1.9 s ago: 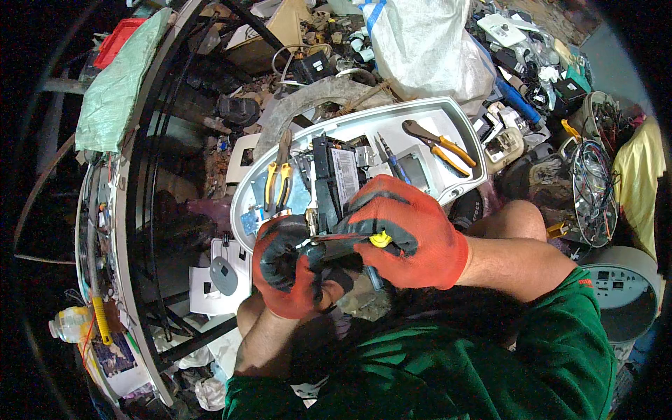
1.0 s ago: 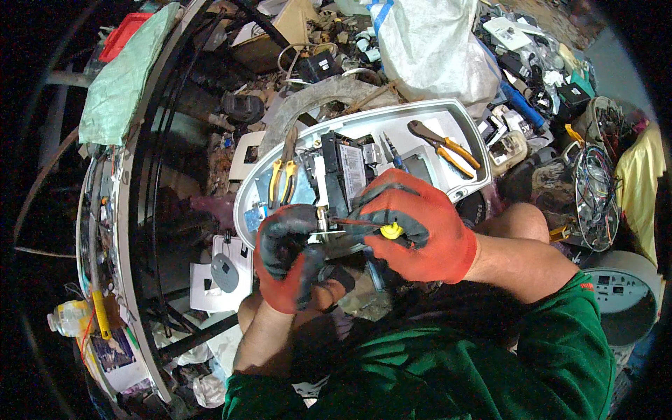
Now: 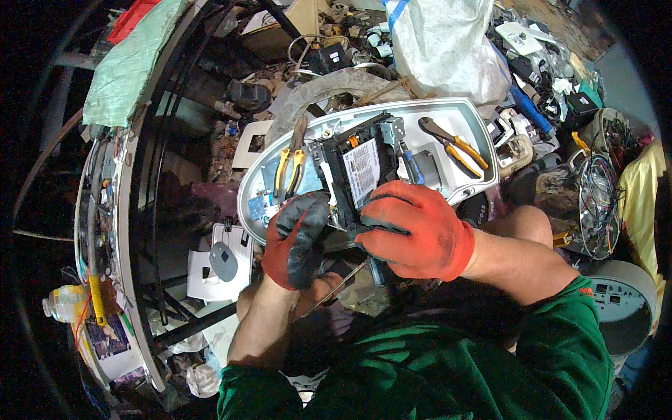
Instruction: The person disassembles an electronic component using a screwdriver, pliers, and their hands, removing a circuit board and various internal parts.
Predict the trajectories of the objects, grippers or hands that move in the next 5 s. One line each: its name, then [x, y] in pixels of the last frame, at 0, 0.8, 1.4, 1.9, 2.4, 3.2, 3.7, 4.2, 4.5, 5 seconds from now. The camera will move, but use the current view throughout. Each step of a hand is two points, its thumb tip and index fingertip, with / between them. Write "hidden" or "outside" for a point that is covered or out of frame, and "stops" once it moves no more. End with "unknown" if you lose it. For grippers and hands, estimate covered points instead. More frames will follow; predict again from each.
electronic module with green circuit board and metal faceplate: [355, 173] [358, 174] [361, 169] [360, 171] [359, 170] [314, 206] [319, 210] stops
long screwdriver with yellow and black handle: [365, 261] [362, 267] [363, 263] [363, 265] [377, 248] [417, 162] [406, 190] stops
left hand: [310, 211]/[317, 199] [313, 209]/[318, 197] [321, 217]/[324, 200] [316, 213]/[320, 199] [324, 213]/[327, 198] [341, 231]/[282, 176] [339, 233]/[282, 178] [339, 232]/[282, 177] [338, 238]/[280, 174] [334, 240]/[277, 175]
right hand: [390, 258]/[364, 240] [385, 255]/[365, 244] [387, 250]/[369, 239] [384, 252]/[366, 244] [389, 240]/[372, 223] [394, 183]/[383, 172] [388, 216]/[367, 181] [390, 217]/[374, 177] [389, 223]/[372, 184] [388, 224]/[372, 184]

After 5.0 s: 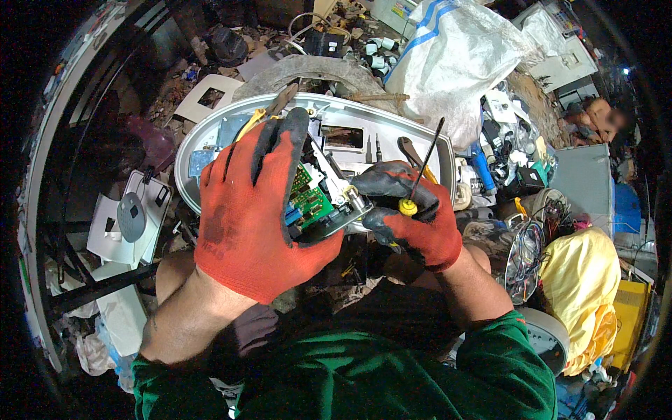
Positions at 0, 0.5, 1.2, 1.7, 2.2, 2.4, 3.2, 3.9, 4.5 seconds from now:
electronic module with green circuit board and metal faceplate: [312, 191] [312, 192] [312, 194] [310, 194] [307, 184] [302, 159] [313, 188] [266, 165] [285, 171]
long screwdriver with yellow and black handle: [408, 203] [413, 204] [408, 208] [407, 205] [400, 197] [365, 191] [392, 179] [345, 202] [343, 198]
left hand: [313, 227]/[291, 127] [322, 228]/[287, 135] [319, 232]/[286, 137] [307, 232]/[283, 127] [315, 220]/[276, 122] [331, 199]/[265, 105] [300, 177]/[295, 137] [258, 154]/[249, 116] [295, 156]/[271, 123]
right hand: [377, 227]/[370, 181] [379, 226]/[374, 179] [377, 231]/[364, 187] [379, 229]/[366, 181] [371, 212]/[365, 162] [360, 191]/[360, 142] [387, 174]/[379, 144] [354, 218]/[340, 185] [352, 214]/[334, 186]

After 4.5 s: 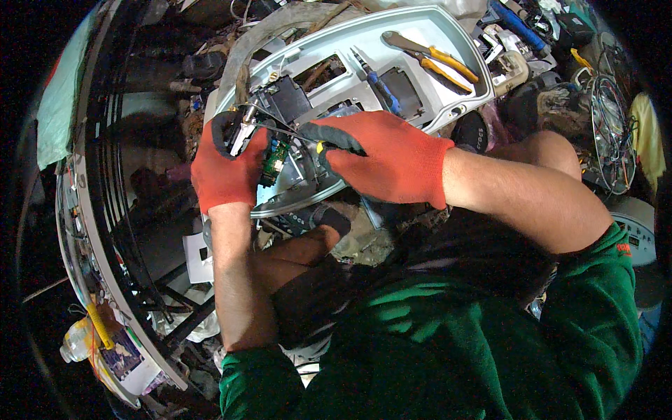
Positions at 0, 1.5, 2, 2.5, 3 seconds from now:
long screwdriver with yellow and black handle: [318, 146] [331, 143] [324, 127] [312, 119] [290, 98]
left hand: [267, 131]/[231, 119] [276, 135]/[245, 116] [273, 131]/[243, 119] [263, 128]/[233, 116] [257, 130]/[228, 119]
right hand: [335, 157]/[306, 139] [349, 165]/[327, 150] [341, 138]/[318, 108] [325, 113]/[309, 77] [321, 98]/[315, 55]

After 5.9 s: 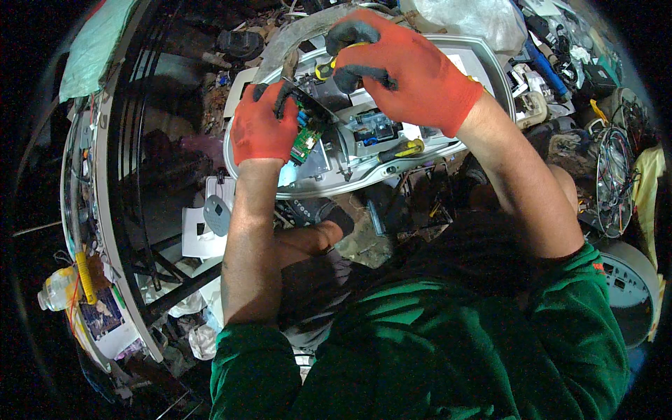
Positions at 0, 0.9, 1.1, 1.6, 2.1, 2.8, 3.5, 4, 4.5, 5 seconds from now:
electronic module with green circuit board and metal faceplate: [300, 126] [291, 116] [321, 102] [325, 78] [310, 87] [324, 85] [349, 57] [329, 85] [340, 86] [351, 105]
long screwdriver with yellow and black handle: [324, 71] [312, 58] hidden hidden hidden hidden hidden hidden hidden hidden
left hand: [290, 103]/[279, 80] [241, 127]/[222, 108] [273, 109]/[249, 82] [281, 73]/[270, 63] [254, 80]/[261, 69] [278, 80]/[279, 70] [281, 117]/[280, 106] [298, 155]/[283, 145] [284, 113]/[246, 62] [295, 113]/[285, 82]
right hand: [367, 76]/[335, 64] [353, 71]/[330, 68] [347, 95]/[319, 85] [357, 72]/[347, 37] [337, 78]/[329, 37] [350, 79]/[348, 40] [398, 16]/[337, 20] [352, 82]/[333, 56] [376, 31]/[315, 46] [376, 51]/[318, 71]

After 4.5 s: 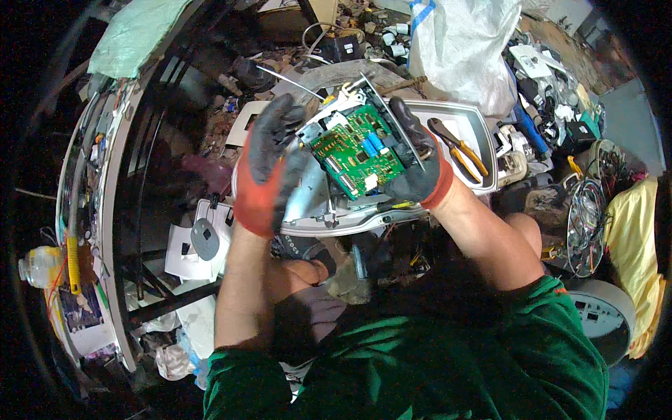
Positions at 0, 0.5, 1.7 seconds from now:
electronic module with green circuit board and metal faceplate: [362, 143] [368, 160] [300, 128]
left hand: [318, 158]/[287, 102] [322, 158]/[317, 130] [250, 120]/[258, 104]
right hand: [399, 101]/[349, 105] [395, 117]/[343, 125] [410, 115]/[404, 77]

